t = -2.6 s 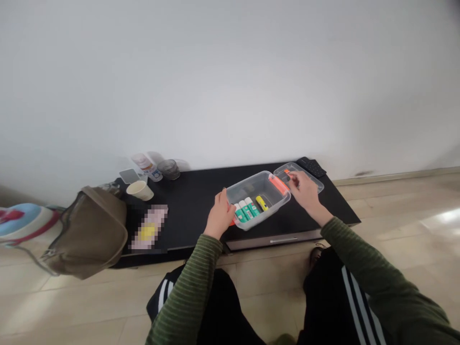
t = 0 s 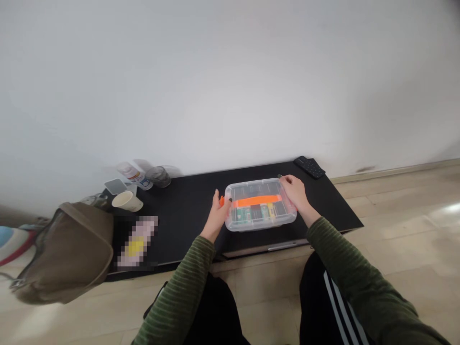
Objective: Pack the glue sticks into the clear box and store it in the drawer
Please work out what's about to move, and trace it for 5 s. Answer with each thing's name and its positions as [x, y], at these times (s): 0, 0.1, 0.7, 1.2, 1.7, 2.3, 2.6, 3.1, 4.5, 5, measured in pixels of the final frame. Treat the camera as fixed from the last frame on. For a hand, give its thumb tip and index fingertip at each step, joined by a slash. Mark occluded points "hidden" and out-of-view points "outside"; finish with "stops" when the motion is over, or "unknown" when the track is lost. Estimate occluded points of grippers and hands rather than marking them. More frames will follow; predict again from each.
clear plastic box with orange latches: [260, 209] [260, 209] [259, 208] [259, 209] [259, 209] [259, 211] [259, 214] [256, 218] [277, 325] [260, 292]
clear lid with orange handle: [259, 200] [259, 201] [259, 201] [259, 201] [259, 201] [259, 203] [258, 206] [255, 209] [276, 312] [260, 283]
pale drawer with silver handle: [280, 246] [280, 246] [280, 246] [280, 246] [280, 246] [280, 246] [282, 245] hidden [305, 322] [305, 322]
left hand: [229, 198]/[220, 189] [230, 198]/[230, 196] [236, 203]/[235, 199] [236, 203]/[234, 198] [235, 202]/[233, 196] [236, 203]/[236, 203] [235, 207]/[233, 205] [232, 210]/[230, 208] [247, 293]/[240, 275] [240, 276]/[240, 270]
right hand: [281, 177]/[280, 182] [285, 178]/[283, 178] [282, 200]/[281, 192] [283, 200]/[281, 188] [283, 199]/[284, 184] [276, 262]/[278, 264] [279, 245]/[280, 246] unknown

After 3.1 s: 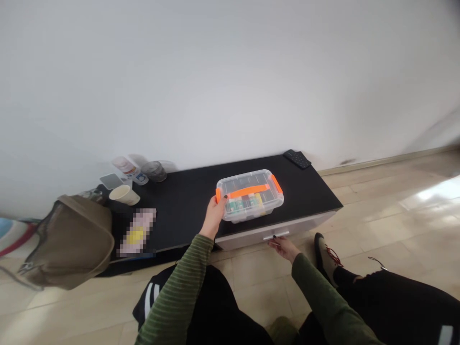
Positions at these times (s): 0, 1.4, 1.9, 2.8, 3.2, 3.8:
clear plastic box with orange latches: [249, 198] [268, 269] [254, 259] [243, 239] [243, 239] hidden
clear lid with orange handle: [249, 192] [267, 264] [254, 252] [242, 234] [242, 234] hidden
pale drawer with silver handle: hidden [293, 287] [293, 287] [287, 272] [278, 244] [271, 231]
left hand: [228, 196]/[226, 196] [243, 268]/[237, 255] [237, 258]/[236, 254] [265, 261]/[273, 261] [265, 260]/[274, 262] [255, 266]/[260, 264]

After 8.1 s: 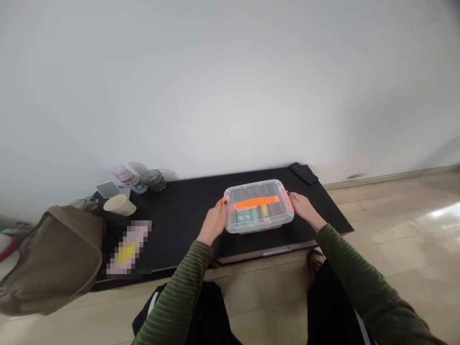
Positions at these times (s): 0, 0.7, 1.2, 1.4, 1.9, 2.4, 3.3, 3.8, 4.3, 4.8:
clear plastic box with orange latches: [258, 210] [256, 210] [242, 205] [243, 205] [247, 210] [259, 219] [225, 206] stops
clear lid with orange handle: [257, 202] [260, 199] [286, 191] [294, 189] stops
yellow glue stick: hidden hidden [257, 205] [258, 205] [261, 207] [262, 202] [246, 205] stops
green and white glue stick: hidden hidden [251, 206] [252, 206] [255, 208] [255, 204] [232, 212] stops
green and white glue stick: hidden hidden [245, 208] [246, 208] [249, 212] [250, 213] [269, 198] [255, 233] [275, 218] [276, 205]
green and white glue stick: hidden hidden [228, 213] [228, 214] [233, 218] [239, 220] [264, 208] [254, 239] [275, 226] [273, 209]
pair of white caps: hidden hidden hidden hidden hidden hidden [262, 198] [246, 230] [252, 222] [267, 216]
left hand: [225, 202]/[228, 207] [220, 206]/[225, 209] [208, 206]/[213, 211] [207, 207]/[214, 210] [212, 214]/[214, 206] [223, 226]/[222, 214] [193, 214]/[194, 210] [245, 234]/[244, 220] [254, 222]/[254, 221] [271, 224]/[263, 214]
right hand: [289, 192]/[289, 203] [288, 191]/[287, 180] unknown

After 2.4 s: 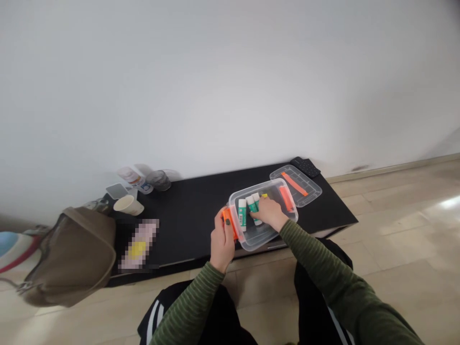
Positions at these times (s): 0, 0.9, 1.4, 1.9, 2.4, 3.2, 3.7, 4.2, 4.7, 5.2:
clear plastic box with orange latches: [262, 214] [229, 202] [229, 202] [229, 202] [229, 202] [229, 202] [229, 202] [234, 209] [230, 210] [226, 209]
yellow glue stick: [264, 197] [250, 201] [247, 200] [247, 200] [247, 200] [247, 200] [247, 201] [236, 197] [224, 191] [249, 211]
green and white glue stick: [257, 199] [235, 209] [237, 207] [237, 207] [237, 207] [237, 207] [235, 209] [230, 204] [223, 199] [252, 223]
green and white glue stick: [253, 208] [271, 193] [259, 226] [279, 211] [279, 199] [281, 195] [282, 203] stops
green and white glue stick: [242, 215] [267, 202] [258, 232] [278, 220] [276, 204] [278, 201] [278, 205] [277, 209] stops
small yellow cap: hidden hidden hidden hidden hidden hidden hidden hidden [218, 192] [244, 213]
pair of white caps: hidden [264, 193] [251, 222] [257, 214] [272, 210] [271, 207] hidden hidden hidden hidden
left hand: [227, 221]/[226, 210] [198, 210]/[199, 207] [248, 228]/[247, 215] [257, 216]/[257, 215] [275, 218]/[267, 209] [276, 217]/[269, 201] [204, 207]/[195, 192] [209, 221]/[204, 203] [201, 217]/[198, 199] [245, 215]/[244, 207]
right hand: [252, 214]/[261, 203] [265, 208]/[266, 191] [256, 233]/[252, 220] [278, 218]/[277, 209] [277, 212]/[282, 202] [280, 206]/[280, 199] [257, 197]/[250, 190] unknown

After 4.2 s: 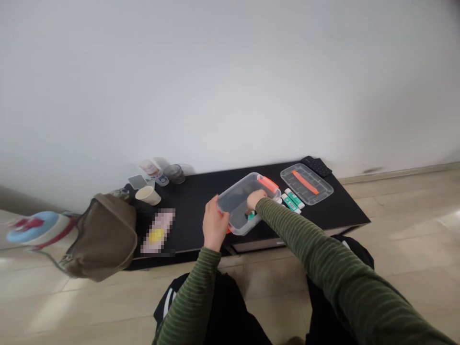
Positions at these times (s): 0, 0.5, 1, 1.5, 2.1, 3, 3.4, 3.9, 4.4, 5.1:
clear plastic box with orange latches: [247, 203] [242, 204] [240, 202] [240, 202] [240, 202] [229, 200] [228, 198] [229, 193] stops
yellow glue stick: [248, 192] [237, 186] [261, 205] [301, 185] [298, 188] [294, 193] [301, 196] stops
green and white glue stick: [242, 199] [236, 193] [266, 216] [299, 189] [290, 191] [292, 194] [298, 193] stops
small yellow cap: hidden [234, 185] [259, 204] [283, 214] [278, 208] [272, 202] [276, 196] stops
small white cap: hidden [229, 192] hidden hidden hidden hidden [278, 196] stops
left hand: [223, 213]/[219, 195] [216, 209]/[213, 192] [259, 208]/[257, 200] [278, 215]/[276, 212] [279, 214]/[272, 210] [273, 213]/[268, 199] [256, 212]/[249, 195] [257, 204]/[251, 187] [265, 206]/[267, 237] [268, 196]/[270, 207]

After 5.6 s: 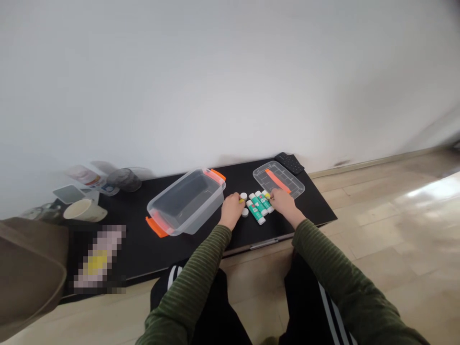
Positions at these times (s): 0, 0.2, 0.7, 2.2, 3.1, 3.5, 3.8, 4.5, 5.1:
yellow glue stick: [268, 196] [268, 196] [265, 199] [258, 197] [261, 196] [257, 197] stops
green and white glue stick: [264, 201] [264, 201] [264, 201] [264, 201] [264, 201] [252, 203] [252, 202] [237, 212] [237, 213]
small yellow cap: [241, 202] [241, 201] [239, 197] [251, 195] [260, 194] [256, 195] stops
small white cap: hidden hidden hidden hidden [235, 212] [231, 209] [229, 209] [223, 205] [226, 206]
left hand: [242, 202]/[241, 201] [241, 202]/[241, 200] [239, 199]/[241, 196] [246, 199]/[245, 189] [238, 216]/[238, 211] [239, 217]/[238, 213] [240, 217]/[238, 214] [231, 201]/[231, 203] [235, 202]/[235, 204]
right hand: [272, 199]/[271, 198] [271, 199]/[271, 196] [268, 203]/[268, 201] [263, 200]/[259, 197] [261, 201]/[262, 199] [258, 204]/[262, 204] [258, 203]/[263, 203] [250, 214]/[250, 210] [250, 213]/[246, 204]

